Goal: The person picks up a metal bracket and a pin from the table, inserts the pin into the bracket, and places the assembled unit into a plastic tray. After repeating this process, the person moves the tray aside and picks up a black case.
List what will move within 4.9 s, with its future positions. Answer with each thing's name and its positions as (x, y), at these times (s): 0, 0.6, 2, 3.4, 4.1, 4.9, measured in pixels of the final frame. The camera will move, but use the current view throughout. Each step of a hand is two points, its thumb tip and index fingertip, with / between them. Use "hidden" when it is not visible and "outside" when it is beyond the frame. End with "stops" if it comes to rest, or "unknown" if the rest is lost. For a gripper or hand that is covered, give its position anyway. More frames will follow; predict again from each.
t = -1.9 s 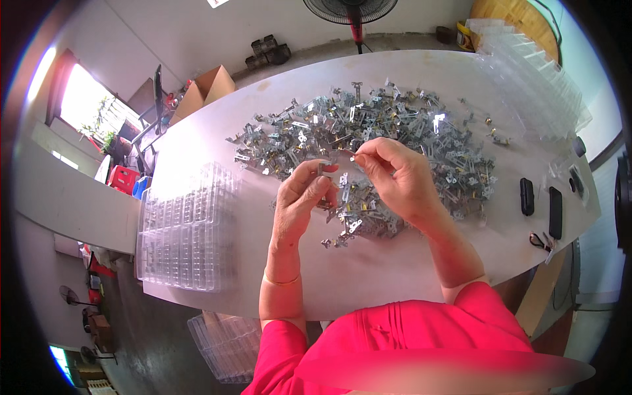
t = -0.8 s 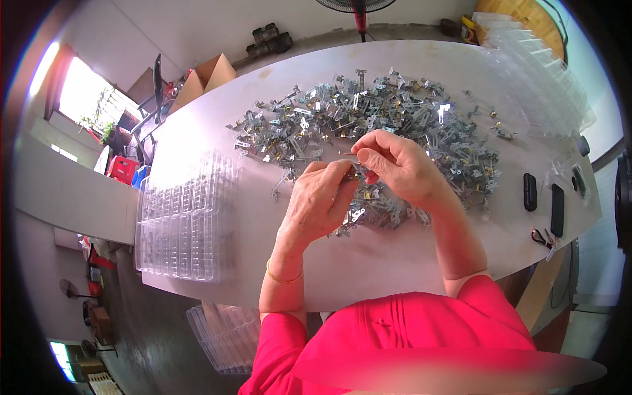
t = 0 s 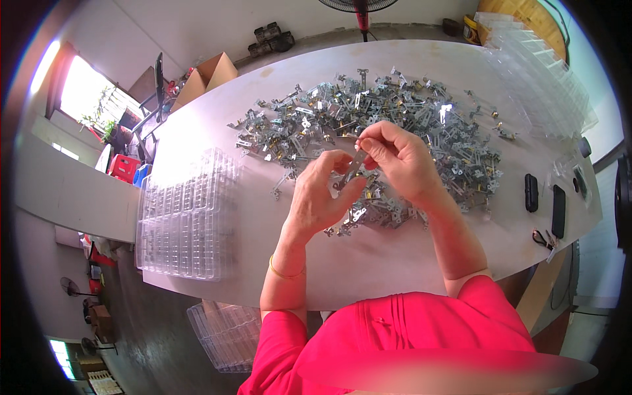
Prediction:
thin metal pin: (357, 146) (348, 147) (360, 146) (308, 309) (303, 309) hidden
slotted metal bracket: (351, 170) (338, 145) (357, 169) (155, 235) hidden hidden
slotted metal bracket: (281, 183) (281, 183) (281, 183) (281, 183) (281, 183) (286, 198)
left hand: (357, 178)/(351, 158) (344, 167)/(339, 145) (361, 188)/(366, 165) (159, 243)/(156, 244) (248, 202)/(243, 195) (283, 186)/(290, 187)
right hand: (362, 143)/(359, 143) (364, 153)/(365, 151) (371, 139)/(369, 136) (315, 304)/(311, 301) (315, 306)/(313, 303) (305, 249)/(302, 245)

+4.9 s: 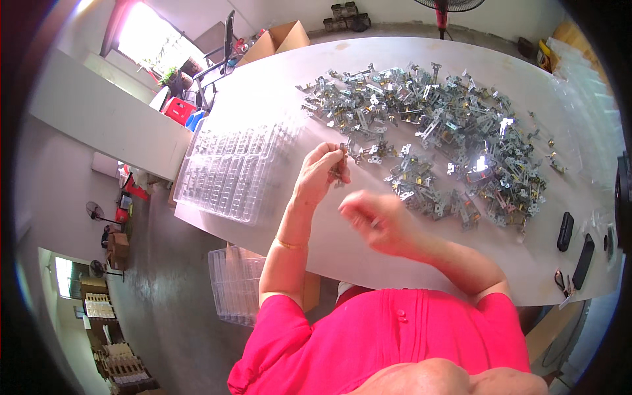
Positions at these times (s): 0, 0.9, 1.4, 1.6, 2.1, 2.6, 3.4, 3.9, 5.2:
thin metal pin: hidden (368, 166) (375, 161) (379, 154) (367, 167) (366, 174) (373, 173) (400, 133) (366, 168)
slotted metal bracket: (341, 164) (354, 170) (368, 190) (353, 186) (347, 185) (356, 186) (363, 191) (366, 160) (365, 177)
left hand: (341, 152)/(346, 155) (356, 173)/(355, 173) (372, 190)/(369, 188) (352, 176)/(356, 179) (339, 173)/(349, 177) (352, 187)/(352, 186) (360, 182)/(363, 189) (343, 168)/(359, 149) (368, 179)/(368, 190)
right hand: (348, 213)/(346, 209) (382, 172)/(383, 169) (382, 167)/(381, 159) (386, 164)/(387, 157) (380, 175)/(383, 175) (382, 178)/(377, 174) (384, 180)/(384, 178) (404, 142)/(398, 145) (381, 178)/(382, 172)

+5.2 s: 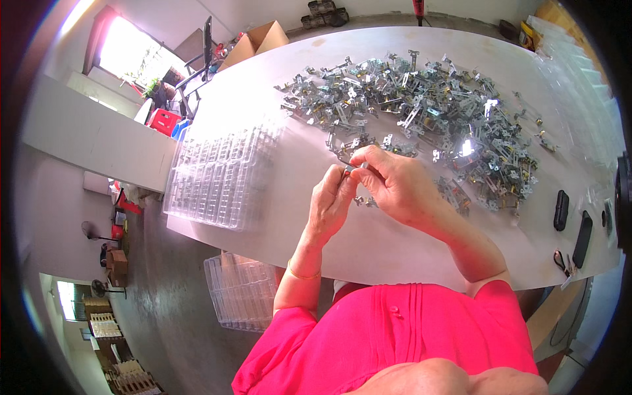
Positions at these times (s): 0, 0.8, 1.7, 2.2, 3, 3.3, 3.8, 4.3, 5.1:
thin metal pin: (346, 163) (347, 164) (346, 172) (349, 166) (353, 168) (350, 174) (334, 206) (325, 249) (330, 249)
slotted metal bracket: (348, 172) (332, 185) (352, 186) (346, 185) (339, 179) (346, 181) (319, 175) (313, 182) (191, 143)
left hand: (350, 175)/(351, 185) (322, 171)/(336, 189) (355, 190)/(349, 195) (352, 183)/(347, 184) (344, 182)/(340, 175) (351, 186)/(344, 175) (317, 185)/(315, 185) (312, 191)/(304, 189) (190, 146)/(187, 153)
right hand: (362, 172)/(363, 166) (363, 170)/(364, 168) (361, 174)/(358, 177) (361, 169)/(359, 172) (366, 173)/(369, 170) (363, 179)/(367, 176) (347, 209)/(348, 206) (334, 251)/(332, 248) (337, 249)/(336, 246)

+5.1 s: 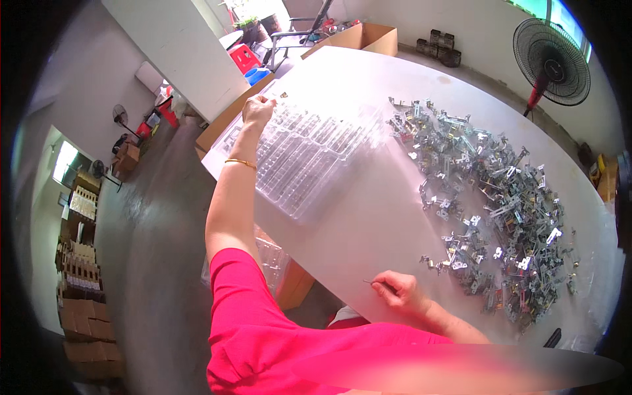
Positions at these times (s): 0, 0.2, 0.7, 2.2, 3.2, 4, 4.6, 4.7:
thin metal pin: (368, 282) (369, 283) (370, 284) (350, 297) (348, 291) (418, 255) (480, 214) (480, 215)
slotted metal bracket: hidden hidden hidden hidden (466, 219) (452, 207) (453, 217) (453, 218)
left hand: (277, 100)/(270, 105) (278, 102)/(270, 103) (282, 102)/(274, 106) (447, 259)/(447, 243) (462, 230)/(460, 217) (453, 190)/(458, 191) (455, 201)/(461, 210) (454, 201)/(460, 210)
right hand: (375, 286)/(375, 282) (376, 287)/(376, 285) (376, 289)/(376, 286) (358, 301)/(364, 298) (356, 296)/(360, 293) (471, 237)/(472, 235) (483, 227)/(484, 227) (483, 226)/(485, 227)

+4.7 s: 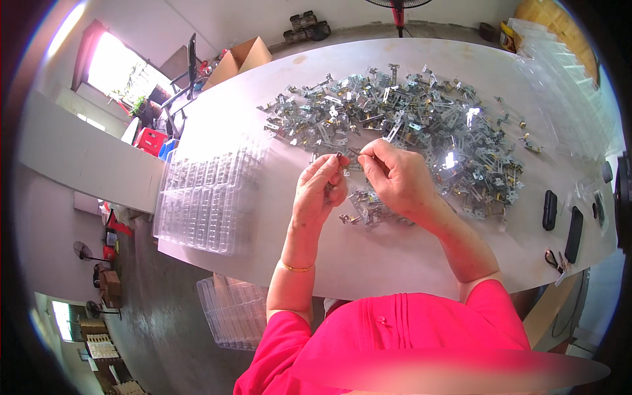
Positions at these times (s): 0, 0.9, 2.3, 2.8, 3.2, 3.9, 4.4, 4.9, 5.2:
thin metal pin: (354, 154) (352, 159) (347, 168) (352, 176) (348, 180) (343, 189) (364, 142) (341, 165) (343, 170)
slotted metal bracket: (341, 172) (340, 169) (329, 183) (338, 183) (346, 195) (338, 197) (327, 176) (334, 185) (337, 188)
left hand: (331, 158)/(344, 161) (340, 167)/(345, 166) (317, 176)/(332, 177) (330, 184)/(337, 184) (344, 198)/(346, 196) (330, 186)/(343, 193) (324, 184)/(335, 159) (318, 176)/(340, 182) (323, 179)/(345, 187)
right hand: (364, 161)/(368, 160) (363, 164)/(366, 156) (359, 173)/(363, 170) (361, 174)/(363, 171) (358, 184)/(357, 189) (354, 196)/(353, 193) (368, 150)/(362, 152) (353, 172)/(354, 171) (354, 173)/(356, 170)

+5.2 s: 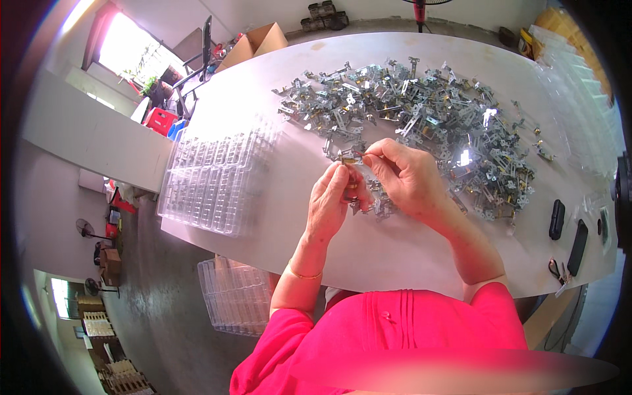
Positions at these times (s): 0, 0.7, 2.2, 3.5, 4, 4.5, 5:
thin metal pin: (359, 157) (358, 167) (357, 157) (364, 164) (366, 176) (374, 178) (381, 155)
slotted metal bracket: (351, 176) (354, 170) (341, 179) (365, 177) (369, 187) (380, 191) (376, 183)
left hand: (337, 165)/(359, 176) (346, 169)/(358, 179) (326, 167)/(346, 181) (348, 182)/(364, 191) (358, 188)/(364, 200) (378, 199)/(376, 200) (370, 193)/(360, 198)
right hand: (370, 161)/(373, 158) (370, 165)/(371, 150) (372, 164)/(366, 156) (379, 170)/(371, 161) (382, 170)/(374, 175) (382, 179)/(383, 181) (386, 163)/(388, 164)

